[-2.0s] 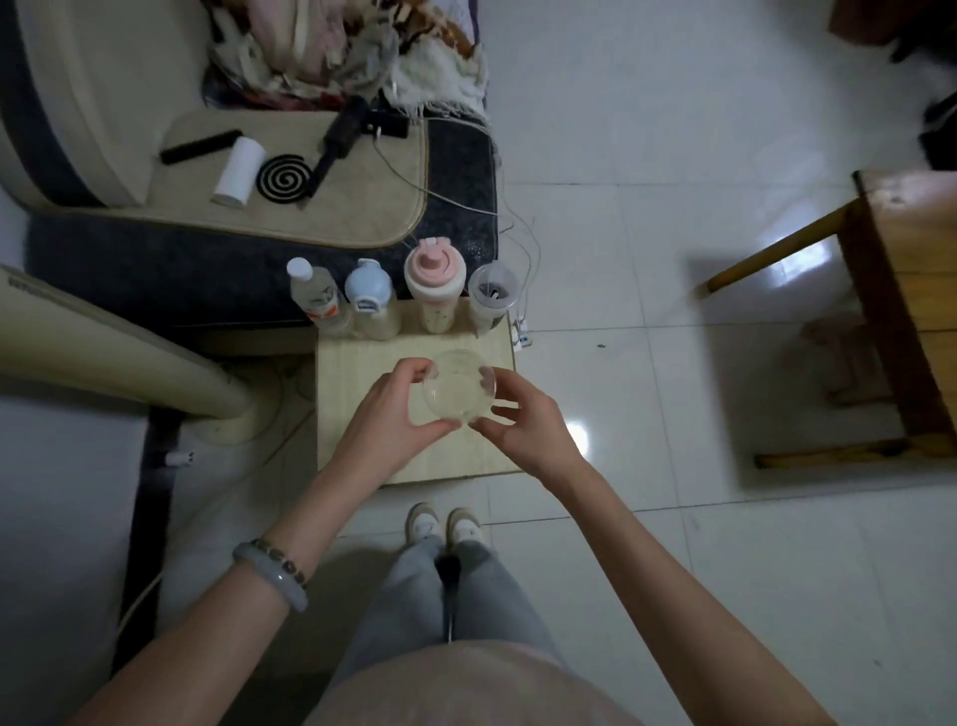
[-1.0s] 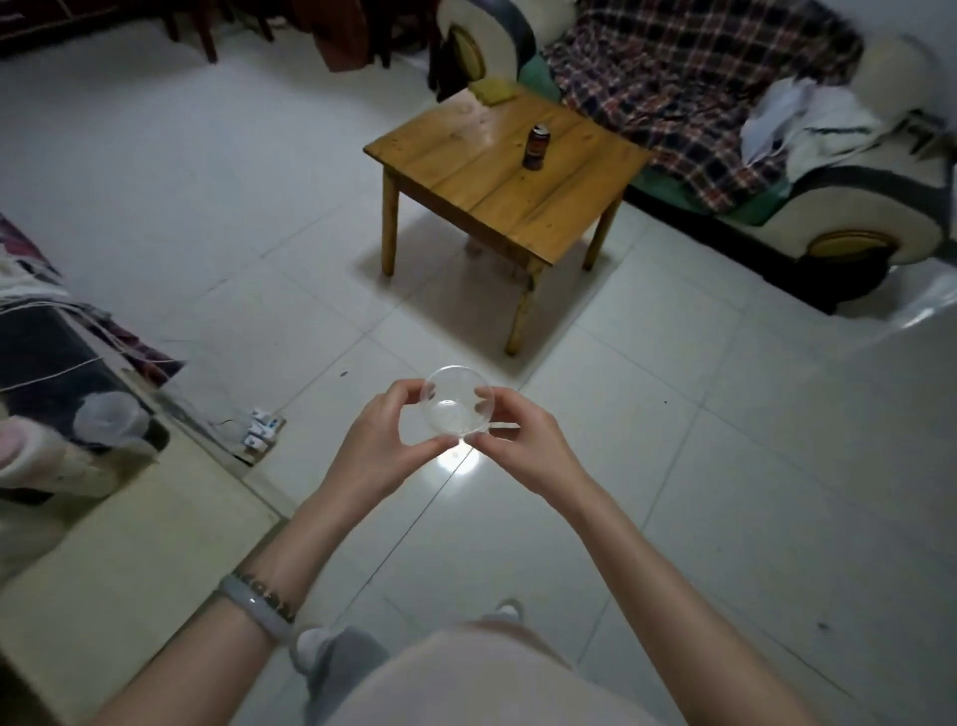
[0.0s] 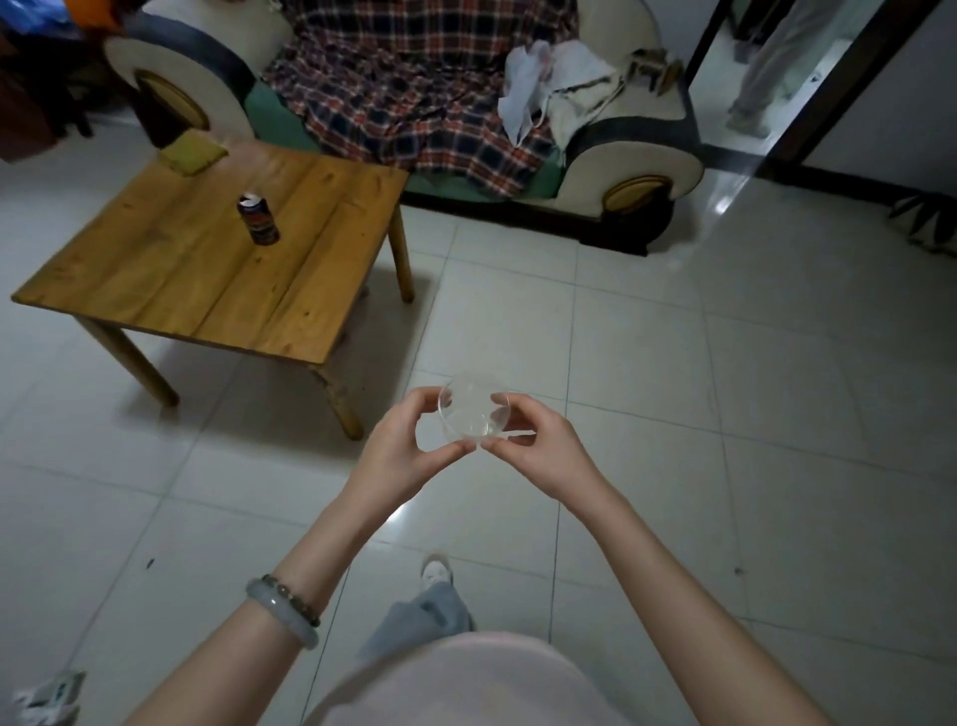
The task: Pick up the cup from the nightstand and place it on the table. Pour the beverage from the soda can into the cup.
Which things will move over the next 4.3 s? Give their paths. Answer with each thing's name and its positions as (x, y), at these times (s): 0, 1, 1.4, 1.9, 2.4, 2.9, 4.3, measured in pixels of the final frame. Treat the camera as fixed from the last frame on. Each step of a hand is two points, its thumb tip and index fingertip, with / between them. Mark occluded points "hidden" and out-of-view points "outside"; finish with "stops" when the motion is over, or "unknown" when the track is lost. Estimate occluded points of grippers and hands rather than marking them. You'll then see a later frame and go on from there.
clear plastic cup: (474, 409) (459, 134) (416, 87) (329, 63) (281, 78) (278, 147) (286, 180)
left hand: (475, 442)/(455, 398) (468, 147)/(443, 132) (432, 85)/(406, 83) (345, 68)/(319, 58) (296, 78)/(270, 80) (292, 148)/(270, 151) (291, 175)/(266, 178)
right hand: (479, 437)/(487, 397) (468, 150)/(464, 133) (425, 106)/(416, 91) (343, 73)/(329, 65) (298, 82)/(280, 81) (291, 147)/(276, 146) (288, 145)/(266, 141)

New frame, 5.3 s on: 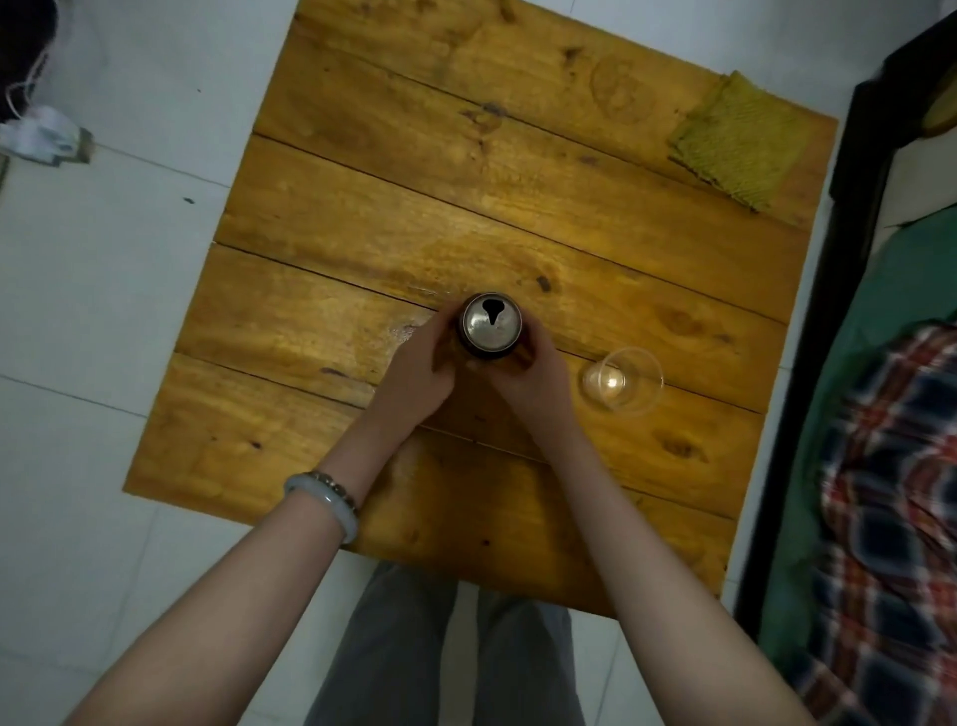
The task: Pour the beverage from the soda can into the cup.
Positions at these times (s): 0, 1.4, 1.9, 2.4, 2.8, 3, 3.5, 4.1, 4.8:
blue Pepsi can: (490, 326) (796, 445) (761, 446) (716, 417) (708, 401) (704, 398) stops
left hand: (452, 356)/(466, 302) (757, 491)/(790, 436) (706, 497)/(699, 425) (671, 484)/(679, 423) (677, 462)/(684, 418) (683, 456)/(689, 424) (689, 456)/(703, 421) (689, 454)/(694, 413) (685, 455)/(685, 408)
right hand: (467, 361)/(503, 310) (748, 497)/(788, 400) (719, 481)/(752, 409) (690, 455)/(701, 388) (686, 444)/(700, 384) (686, 442)/(696, 377) stops

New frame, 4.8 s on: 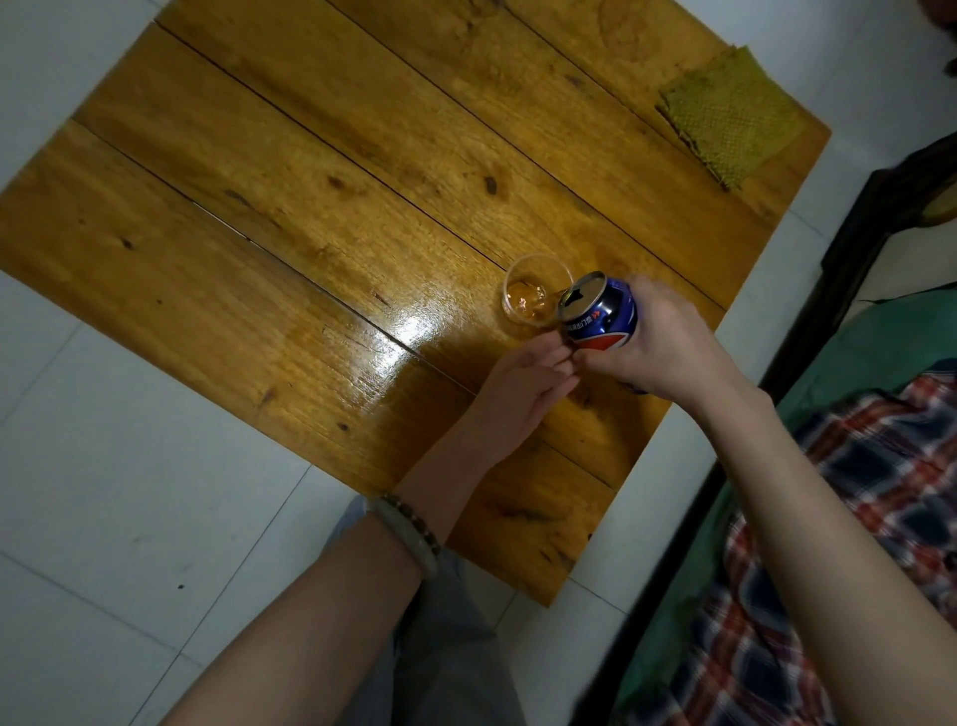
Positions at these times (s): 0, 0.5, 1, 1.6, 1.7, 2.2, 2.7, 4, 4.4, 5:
left hand: (568, 375)/(583, 326) (573, 377)/(582, 332) (578, 374)/(590, 332) (579, 371)/(592, 332) (580, 370)/(592, 334) (579, 374)/(590, 332) (574, 381)/(577, 343) (568, 392)/(568, 362) (566, 393)/(566, 354) (564, 387)/(563, 348)

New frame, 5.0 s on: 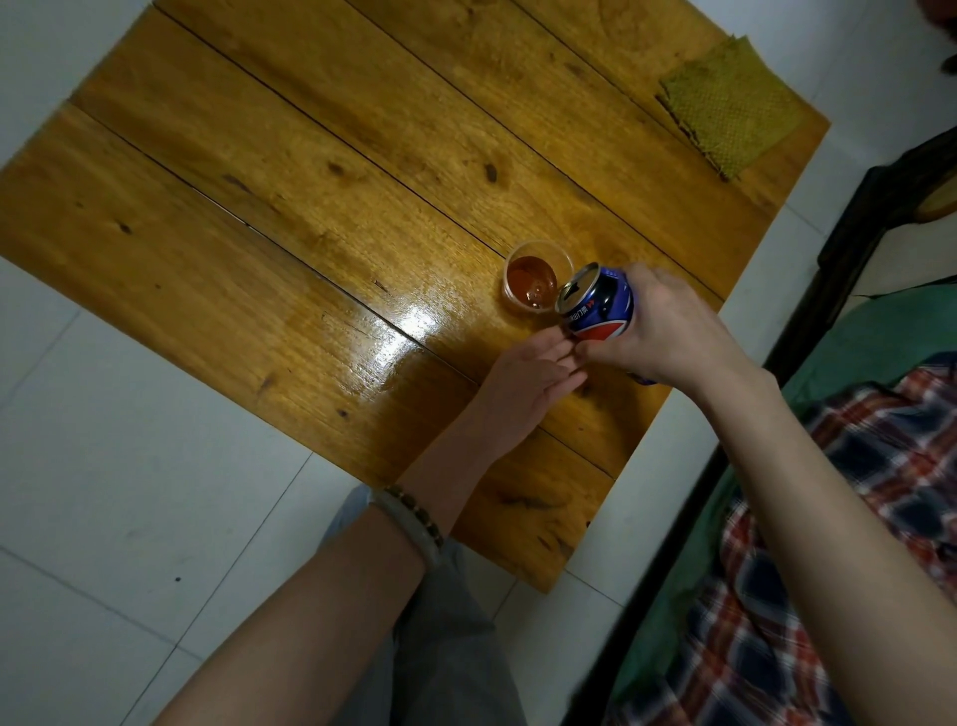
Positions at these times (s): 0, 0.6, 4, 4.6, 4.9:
blue Pepsi can: (597, 302) (595, 302) (601, 292) (572, 196) (445, 190)
left hand: (564, 374)/(562, 335) (564, 376)/(566, 342) (556, 367)/(571, 319) (525, 287)/(520, 201) (390, 257)/(405, 166)
right hand: (571, 345)/(605, 287) (572, 343)/(605, 287) (565, 335)/(603, 277) (519, 249)/(579, 151) (397, 235)/(462, 157)

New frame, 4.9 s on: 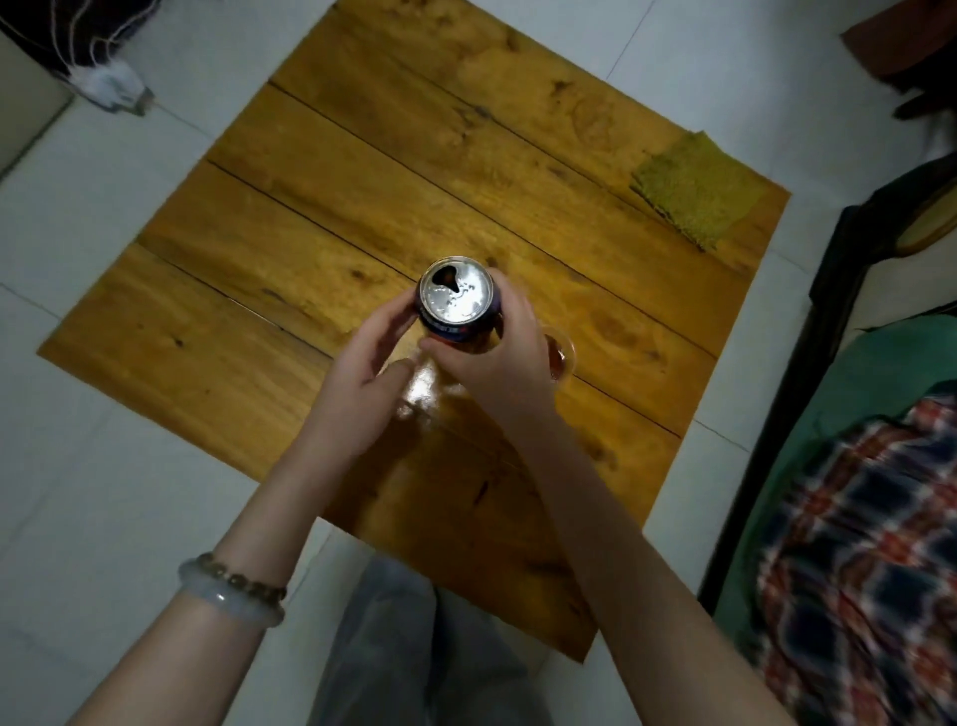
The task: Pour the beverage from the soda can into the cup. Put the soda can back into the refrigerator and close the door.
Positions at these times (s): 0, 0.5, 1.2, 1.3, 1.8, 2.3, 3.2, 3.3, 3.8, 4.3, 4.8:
blue Pepsi can: (458, 302) (437, 301) (443, 300) (443, 299) (414, 296) (118, 341) hidden hidden hidden hidden hidden
left hand: (415, 362)/(424, 290) (405, 329)/(413, 285) (439, 342)/(421, 285) (455, 348)/(424, 284) (435, 341)/(402, 283) (233, 431)/(79, 284) unknown
right hand: (420, 344)/(470, 274) (403, 324)/(452, 279) (449, 359)/(467, 305) (457, 363)/(467, 310) (458, 368)/(452, 322) (323, 384)/(291, 354) unknown

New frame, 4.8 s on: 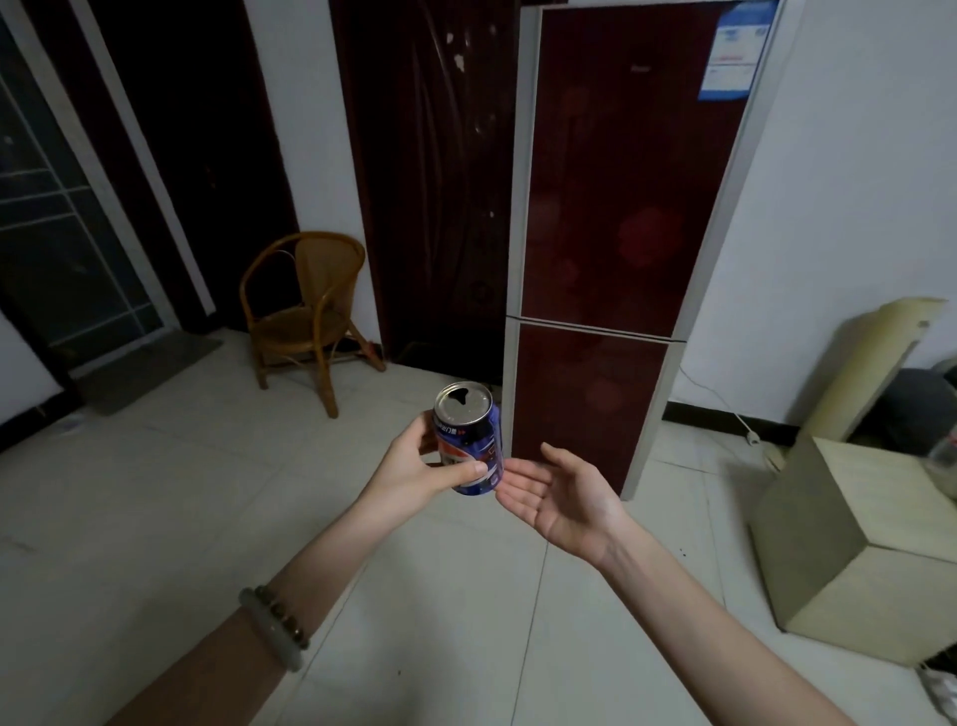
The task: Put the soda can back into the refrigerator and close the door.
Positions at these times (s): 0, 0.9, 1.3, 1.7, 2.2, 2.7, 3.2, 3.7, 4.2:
blue Pepsi can: (468, 437) (443, 249) (467, 225) (483, 206) (485, 196) (476, 190) (478, 196) (475, 193) (487, 199)
left hand: (487, 472)/(465, 420) (450, 267)/(446, 244) (470, 233)/(469, 223) (487, 216)/(485, 203) (492, 206)/(487, 193) (479, 198)/(478, 188) (479, 206)/(479, 193) (474, 198)/(480, 191) (481, 203)/(496, 201)
right hand: (533, 449)/(496, 467) (481, 268)/(461, 277) (499, 244)/(482, 252) (510, 224)/(495, 230) (511, 215)/(499, 218) (511, 194)/(511, 196) (520, 213)/(523, 209) (508, 211)/(513, 215) (518, 226)/(522, 230)

